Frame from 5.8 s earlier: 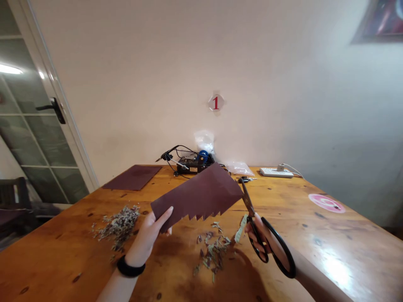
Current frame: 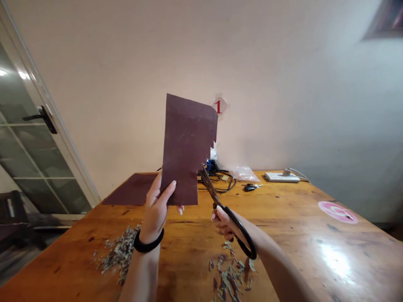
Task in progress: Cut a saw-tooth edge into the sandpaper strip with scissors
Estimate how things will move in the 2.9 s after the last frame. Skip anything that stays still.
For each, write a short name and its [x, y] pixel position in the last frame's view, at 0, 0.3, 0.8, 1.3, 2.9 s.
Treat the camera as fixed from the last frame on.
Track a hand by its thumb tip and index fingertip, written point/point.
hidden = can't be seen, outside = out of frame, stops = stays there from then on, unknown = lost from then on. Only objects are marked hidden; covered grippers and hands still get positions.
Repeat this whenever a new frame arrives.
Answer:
maroon sandpaper strip with saw-tooth edge: [186, 147] [191, 151] [195, 152] [199, 154] [167, 142]
large black-handled scissors: [224, 212] [222, 216] [223, 213] [223, 213] [213, 223]
right hand: [217, 208]/[214, 224] [211, 217]/[214, 225] [211, 211]/[213, 224] [212, 207]/[219, 227] [203, 220]/[202, 236]

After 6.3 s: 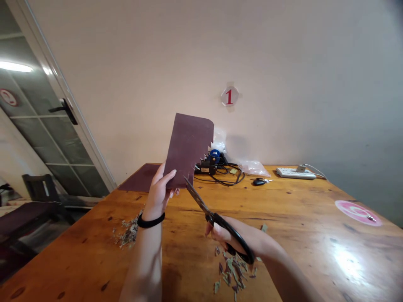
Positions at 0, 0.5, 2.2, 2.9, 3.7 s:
maroon sandpaper strip with saw-tooth edge: [188, 148] [187, 149] [170, 148] [186, 149] [191, 148]
left hand: [178, 170]/[175, 158] [179, 170]/[176, 158] [170, 169]/[165, 155] [178, 172]/[174, 158] [181, 171]/[177, 157]
right hand: [212, 226]/[212, 238] [213, 226]/[214, 238] [208, 225]/[211, 233] [212, 226]/[210, 236] [201, 212]/[216, 233]

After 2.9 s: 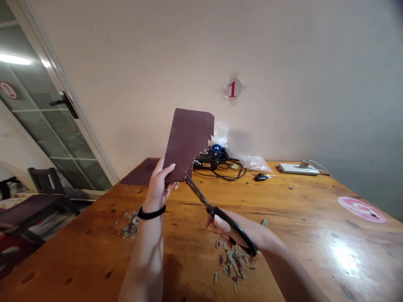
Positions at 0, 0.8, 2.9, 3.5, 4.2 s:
maroon sandpaper strip with saw-tooth edge: [187, 143] [191, 141] [196, 143] [188, 141] [192, 144]
left hand: [178, 165]/[174, 152] [181, 164]/[177, 150] [187, 165]/[182, 151] [180, 164]/[176, 150] [182, 165]/[179, 152]
right hand: [213, 219]/[210, 229] [202, 205]/[216, 227] [212, 202]/[214, 226] [200, 212]/[219, 222] [207, 208]/[214, 224]

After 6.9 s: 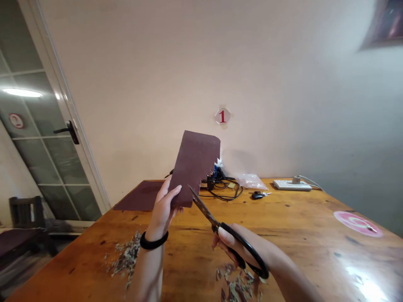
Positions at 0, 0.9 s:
right hand: [219, 229]/[217, 249] [208, 217]/[225, 246]

